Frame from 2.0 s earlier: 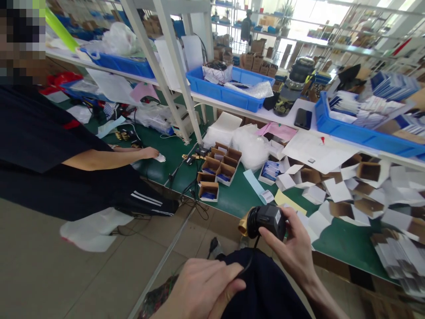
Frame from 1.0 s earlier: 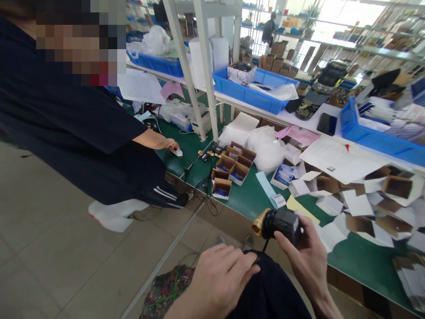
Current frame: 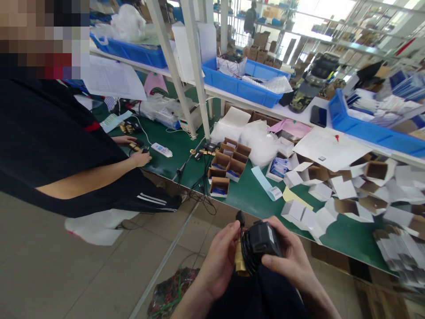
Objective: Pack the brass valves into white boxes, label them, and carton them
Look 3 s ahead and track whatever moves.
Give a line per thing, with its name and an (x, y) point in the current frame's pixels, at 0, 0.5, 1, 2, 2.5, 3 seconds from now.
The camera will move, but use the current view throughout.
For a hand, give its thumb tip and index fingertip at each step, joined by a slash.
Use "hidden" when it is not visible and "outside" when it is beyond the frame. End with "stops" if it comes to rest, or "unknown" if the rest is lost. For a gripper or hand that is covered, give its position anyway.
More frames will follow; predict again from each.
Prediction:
brass valve with black actuator and cord: (256, 248) (251, 240) (255, 197) hidden hidden (245, 207)
clear bubble wrap bag: hidden hidden hidden (226, 116) (232, 143) (239, 182)
left hand: (238, 224)/(245, 226) (240, 225)/(249, 221) (251, 198)/(248, 192) unknown
right hand: (263, 258)/(260, 227) (266, 243)/(251, 217) (256, 198)/(252, 187) (232, 118)/(231, 118) unknown

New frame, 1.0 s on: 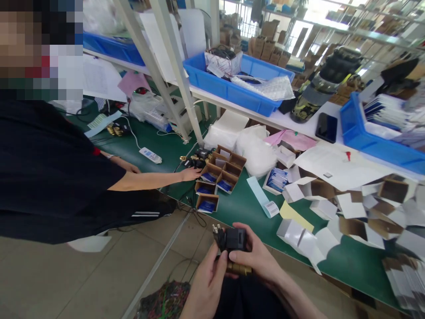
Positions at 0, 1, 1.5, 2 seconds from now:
brass valve with black actuator and cord: (235, 247) hidden hidden (220, 265)
clear bubble wrap bag: hidden (214, 127) (216, 163) (219, 219)
right hand: (233, 258)/(234, 227) (221, 129)/(221, 128) unknown

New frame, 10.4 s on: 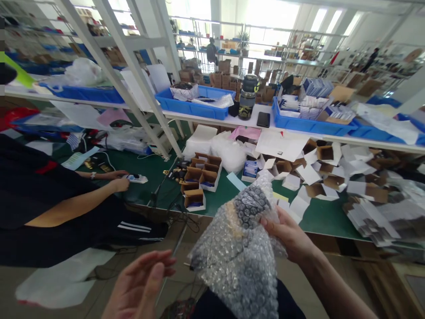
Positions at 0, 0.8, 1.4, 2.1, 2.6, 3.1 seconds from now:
brass valve with black actuator and cord: (244, 211) (222, 228) (220, 235) (204, 221) (207, 223) (204, 231)
clear bubble wrap bag: (239, 248) (227, 230) (236, 245) (219, 233) (221, 238) (225, 248)
left hand: (162, 259)/(155, 248) (207, 219)/(220, 213) unknown
right hand: (263, 219)/(254, 201) (238, 223)/(242, 230) (238, 216)/(233, 212) (250, 231)/(254, 231) (236, 265)/(232, 248) unknown

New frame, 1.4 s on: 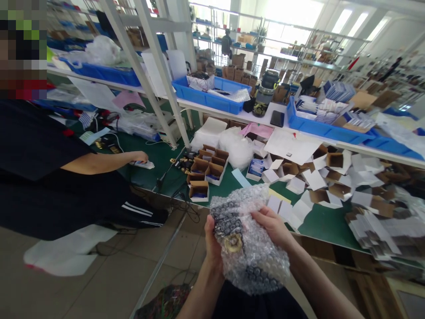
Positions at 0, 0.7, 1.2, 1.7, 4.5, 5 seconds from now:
brass valve with black actuator and cord: (231, 227) (215, 211) (220, 214) (218, 221) hidden (217, 237)
clear bubble wrap bag: (247, 237) (229, 225) (233, 230) (238, 239) hidden (231, 267)
right hand: (250, 210)/(244, 206) (260, 227)/(263, 227) (247, 257)/(242, 240) unknown

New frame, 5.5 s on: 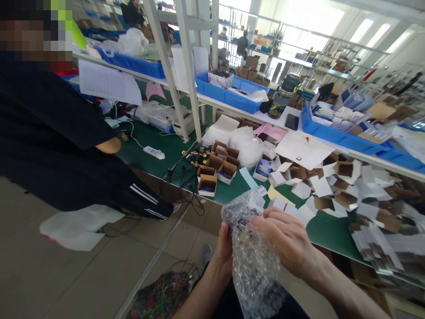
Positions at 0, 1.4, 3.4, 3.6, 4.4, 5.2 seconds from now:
brass valve with black actuator and cord: (243, 225) (232, 205) (220, 200) (229, 195) (233, 184) (224, 192)
clear bubble wrap bag: (251, 252) (245, 226) (216, 201) (227, 195) (233, 184) (223, 191)
small open white box with brown interior: (207, 184) (207, 184) (207, 184) (207, 184) (207, 184) (217, 187)
left hand: (229, 222)/(252, 228) (218, 196)/(235, 192) unknown
right hand: (258, 231)/(248, 225) (280, 243)/(280, 228) (212, 219)/(229, 194) (226, 210)/(235, 186) (233, 182)/(237, 180) (224, 200)/(229, 186)

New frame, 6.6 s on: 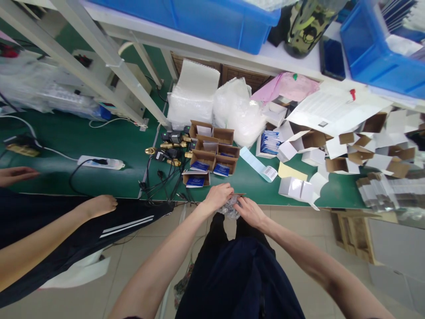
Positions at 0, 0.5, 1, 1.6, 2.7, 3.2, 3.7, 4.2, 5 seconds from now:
left hand: (233, 196)/(232, 193) (226, 200)/(218, 186) unknown
right hand: (241, 208)/(235, 208) (241, 213)/(238, 202) (238, 204)/(241, 202) (239, 204)/(241, 202) (239, 211)/(240, 193) (235, 202)/(236, 194) (237, 202)/(238, 189) (236, 205)/(237, 191) (236, 215)/(236, 203)

